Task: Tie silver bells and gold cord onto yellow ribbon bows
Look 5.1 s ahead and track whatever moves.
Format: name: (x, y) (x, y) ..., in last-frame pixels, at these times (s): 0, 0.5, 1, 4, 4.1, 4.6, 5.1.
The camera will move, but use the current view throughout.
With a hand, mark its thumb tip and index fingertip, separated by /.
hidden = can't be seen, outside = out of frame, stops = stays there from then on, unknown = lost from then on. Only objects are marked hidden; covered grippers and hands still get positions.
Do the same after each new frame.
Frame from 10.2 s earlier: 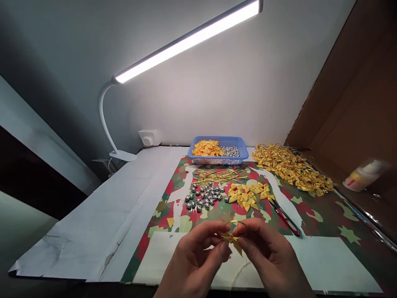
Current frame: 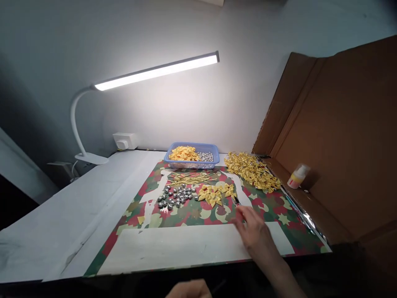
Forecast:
needle with yellow thread: hidden hidden hidden (213, 238) (210, 236) (201, 238) (201, 234)
right hand: (234, 219)/(232, 214) (248, 214)/(250, 219) (241, 231)/(238, 223) (229, 206)/(227, 220) (228, 202)/(227, 219) (223, 206)/(219, 220) (222, 205)/(218, 217)

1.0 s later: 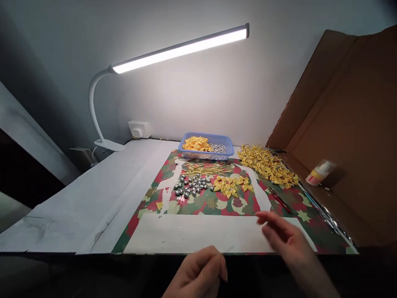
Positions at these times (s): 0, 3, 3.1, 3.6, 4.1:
needle with yellow thread: hidden (237, 227) (234, 224) (224, 225) (224, 222)
right hand: (262, 222)/(255, 214) (256, 195)/(252, 209) (253, 191)/(251, 209) (245, 195)/(240, 209) (245, 194)/(240, 206)

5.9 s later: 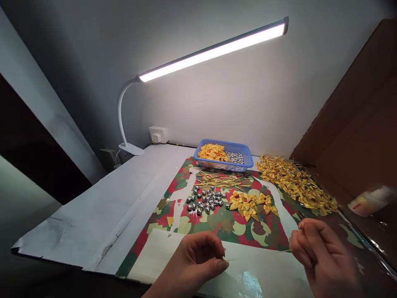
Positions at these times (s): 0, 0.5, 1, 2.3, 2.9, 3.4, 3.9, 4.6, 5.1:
needle with yellow thread: (285, 251) (279, 233) (268, 243) hidden hidden hidden hidden hidden hidden
yellow ribbon bow: (270, 208) (270, 208) (258, 219) (235, 238) (235, 240) (235, 241) stops
left hand: (231, 264)/(224, 263) (231, 246)/(234, 234) (229, 231)/(230, 222) (232, 233)/(231, 235) (231, 237)/(232, 239) (232, 236)/(233, 238) (232, 239)/(234, 241) (234, 241)/(237, 244) (232, 238)/(235, 243)
right hand: (303, 219)/(300, 235) (276, 203)/(277, 206) (262, 214)/(267, 226) (239, 241)/(233, 246) (238, 244)/(231, 246) (238, 244)/(230, 245) (238, 246)/(230, 243) (240, 248)/(229, 245) (241, 249)/(229, 245)

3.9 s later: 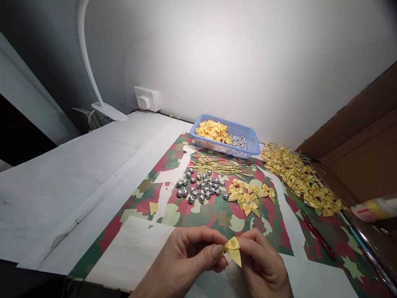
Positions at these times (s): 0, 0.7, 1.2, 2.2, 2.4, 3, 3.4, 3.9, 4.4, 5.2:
yellow ribbon bow: (233, 249) (235, 254) (233, 252) (242, 240) (243, 238) (244, 237) (245, 241) (246, 244) (250, 247) (246, 251)
left hand: (231, 246)/(232, 247) (233, 249)/(236, 253) (231, 246)/(234, 251) (242, 239)/(247, 246) (244, 237)/(249, 244) (249, 234)/(247, 240) (248, 241)/(249, 247) (247, 246)/(249, 248) (250, 246)/(250, 248) (244, 250)/(246, 253)
right hand: (234, 250)/(224, 245) (236, 252)/(224, 249) (237, 252)/(224, 249) (244, 238)/(231, 238) (245, 237)/(230, 235) (244, 235)/(232, 232) (247, 238)/(232, 236) (248, 241)/(233, 239) (248, 242)/(235, 241) (244, 245)/(234, 248)

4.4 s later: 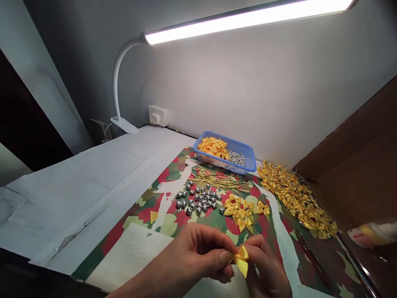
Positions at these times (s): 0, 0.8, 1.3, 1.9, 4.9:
yellow ribbon bow: (241, 258) (238, 262) (244, 270) (248, 275) (223, 255)
left hand: (241, 255)/(241, 258) (235, 259)/(238, 263) (241, 265)/(246, 273) (244, 275)/(253, 280) (216, 255)/(218, 273)
right hand: (241, 255)/(229, 254) (237, 258)/(227, 260) (241, 264)/(234, 264) (237, 272)/(230, 265) (228, 254)/(219, 260)

